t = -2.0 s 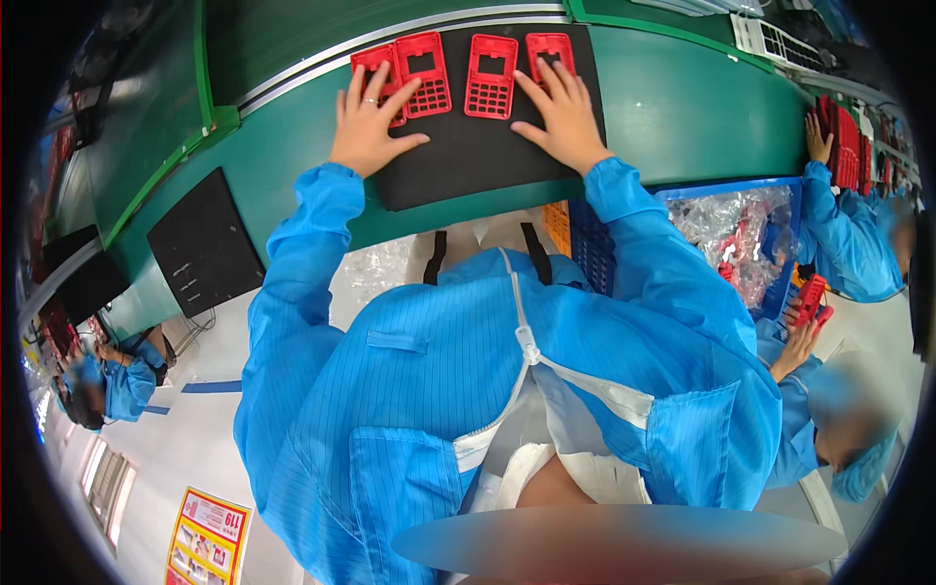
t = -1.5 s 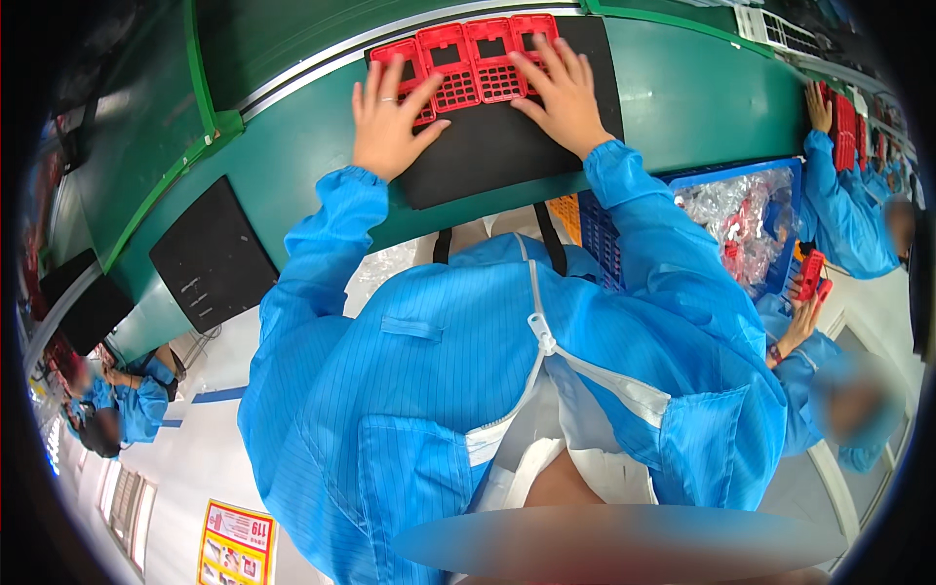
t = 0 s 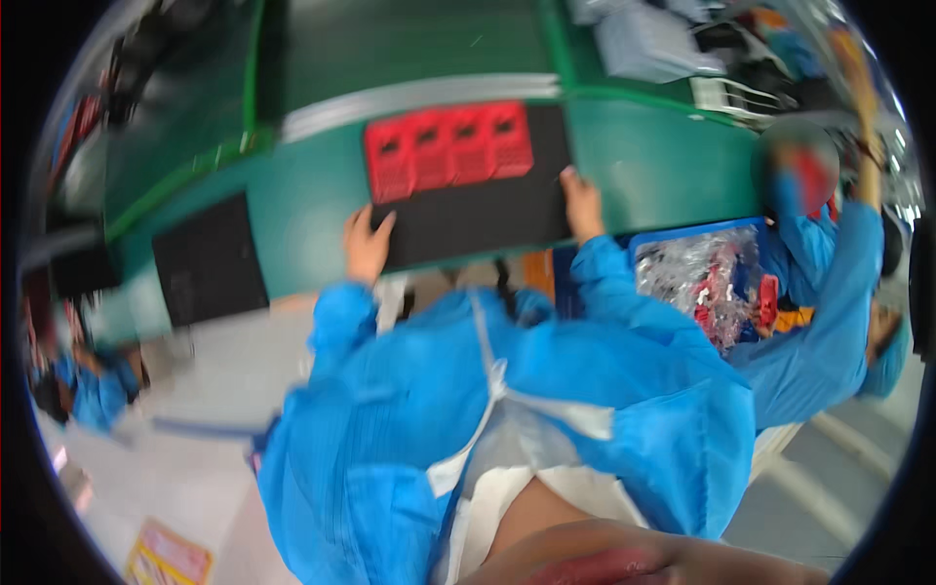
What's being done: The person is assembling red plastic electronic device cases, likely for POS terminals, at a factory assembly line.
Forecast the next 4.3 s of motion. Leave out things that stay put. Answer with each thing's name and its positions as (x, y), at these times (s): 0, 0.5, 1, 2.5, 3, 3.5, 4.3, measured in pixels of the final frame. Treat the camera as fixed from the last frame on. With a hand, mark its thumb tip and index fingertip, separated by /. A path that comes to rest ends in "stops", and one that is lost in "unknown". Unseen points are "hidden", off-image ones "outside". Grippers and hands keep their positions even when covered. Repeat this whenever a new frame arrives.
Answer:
red plastic device case: (390, 159) (390, 159) (436, 126) (406, 156) (406, 156) (409, 150) (415, 156)
red plastic device case: (430, 149) (430, 149) (488, 126) (453, 149) stops
red plastic device case: (468, 143) (468, 143) (530, 132) (491, 145) stops
red plastic device case: (507, 139) (507, 139) (571, 137) (526, 141) stops
black work mat: (471, 193) (488, 177) (506, 173) (486, 195) (481, 196) (495, 199) (495, 199)
black work mat: (209, 260) (234, 246) (311, 264) (581, 176) (581, 176) hidden hidden
red plastic device case: hidden hidden hidden (620, 174) (620, 152) (566, 152) (562, 147)
red plastic device case: hidden hidden hidden (655, 169) (655, 169) (655, 169) (633, 170)
red plastic device case: hidden hidden hidden (644, 194) (644, 194) (644, 194) (620, 188)
left hand: (396, 212)/(380, 199) (227, 284)/(238, 287) (328, 301)/(338, 300) (404, 213)/(377, 191) (403, 213)/(380, 188) (443, 195)/(434, 152) (527, 187)/(514, 149)
right hand: (578, 170)/(578, 178) (586, 169)/(580, 182) (620, 187)/(607, 196) (609, 192)/(633, 187) (623, 169)/(625, 141) (563, 189)/(548, 162) (616, 195)/(632, 174)

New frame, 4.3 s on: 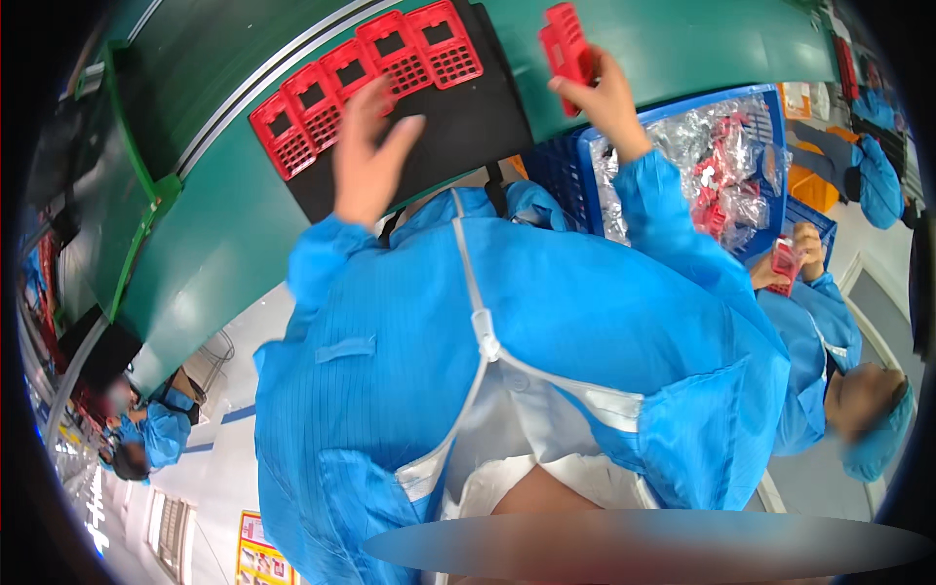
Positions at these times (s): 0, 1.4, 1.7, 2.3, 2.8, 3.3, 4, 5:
red plastic device case: (570, 44) (335, 202) (332, 193) stops
red plastic device case: (560, 69) (415, 154) (362, 169) stops
red plastic device case: hidden hidden hidden hidden (716, 220) (672, 210) (665, 198) (678, 207)
clear plastic bag: hidden hidden hidden hidden (716, 219) (678, 210) (693, 215) hidden
left hand: (408, 125)/(382, 82) (361, 244)/(347, 213) (349, 234)/(346, 205) (420, 215)/(436, 187) (498, 244)/(516, 223) (677, 206)/(676, 180) (659, 194)/(651, 172) (677, 237)/(664, 188)
right hand: (551, 84)/(573, 49) (428, 200)/(401, 173) (391, 210)/(363, 189) (628, 251)/(637, 245) (699, 220)/(714, 230) (659, 223)/(687, 197) (714, 207)/(711, 204) (632, 260)/(627, 248)

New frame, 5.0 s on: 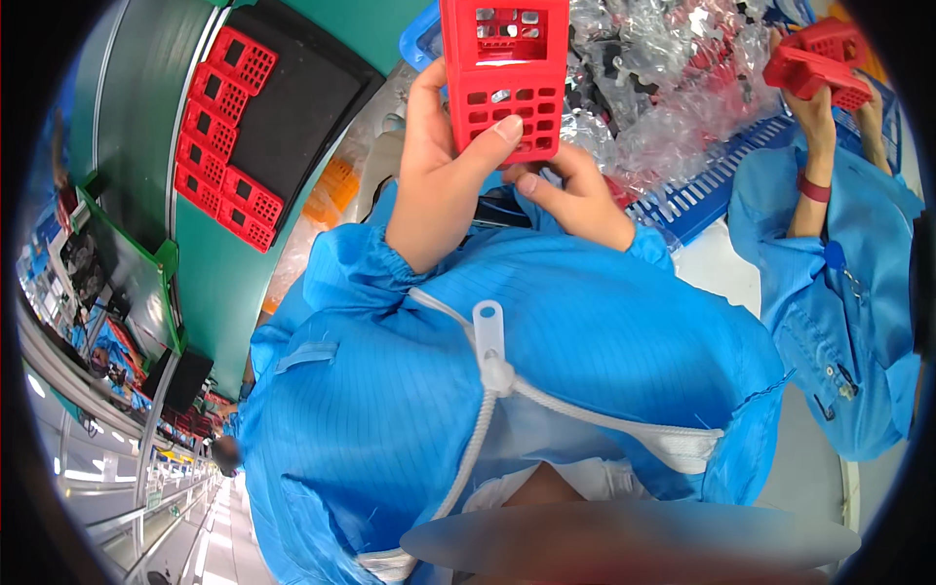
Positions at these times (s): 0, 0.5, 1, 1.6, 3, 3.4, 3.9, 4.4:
red plastic device case: (505, 70) (482, 78) (319, 176) (190, 295) (273, 168) stops
red plastic device case: (512, 37) (481, 27) (335, 110) (211, 238) (329, 106) (310, 116) stops
left hand: (510, 119)/(470, 56) (484, 123)/(484, 72) (350, 289)/(335, 237) (260, 345)/(176, 339) (308, 196)/(271, 170) (306, 229)/(260, 207) (306, 214)/(256, 206) (308, 216)/(254, 211)
right hand: (512, 175)/(503, 159) (551, 108)/(534, 115) (439, 109)/(246, 164) (224, 269)/(180, 251) (363, 121)/(304, 129) (352, 138)/(301, 127) (339, 157)/(302, 132) (336, 169)/(296, 147)

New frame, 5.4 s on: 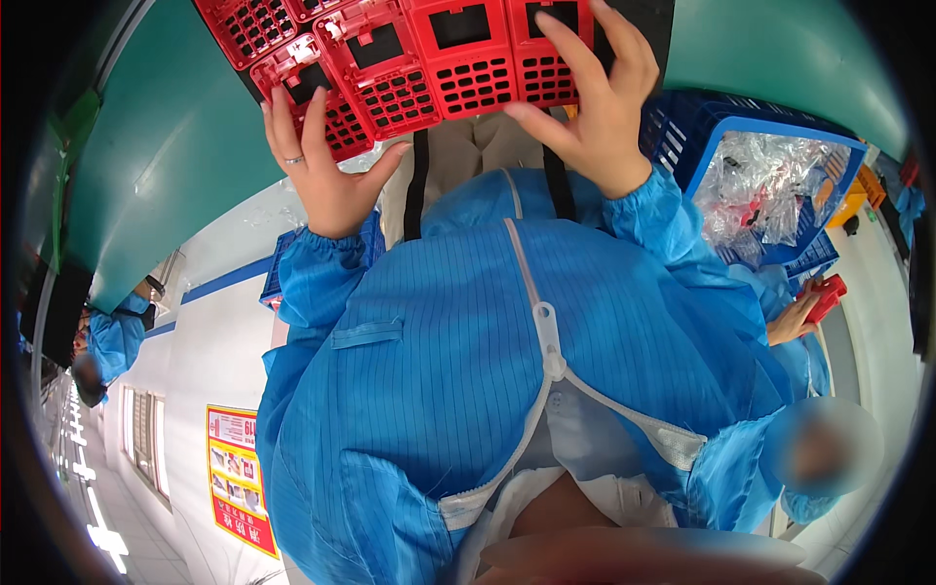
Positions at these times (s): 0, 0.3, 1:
red plastic device case: (312, 98) (315, 96) (336, 92)
red plastic device case: (551, 41) (557, 40) (580, 44)
left hand: (407, 142)/(324, 90) (412, 139)/(330, 85) (458, 193)/(461, 183)
right hand: (520, 94)/(546, 35) (521, 92)/(546, 24) (660, 231)/(659, 231)

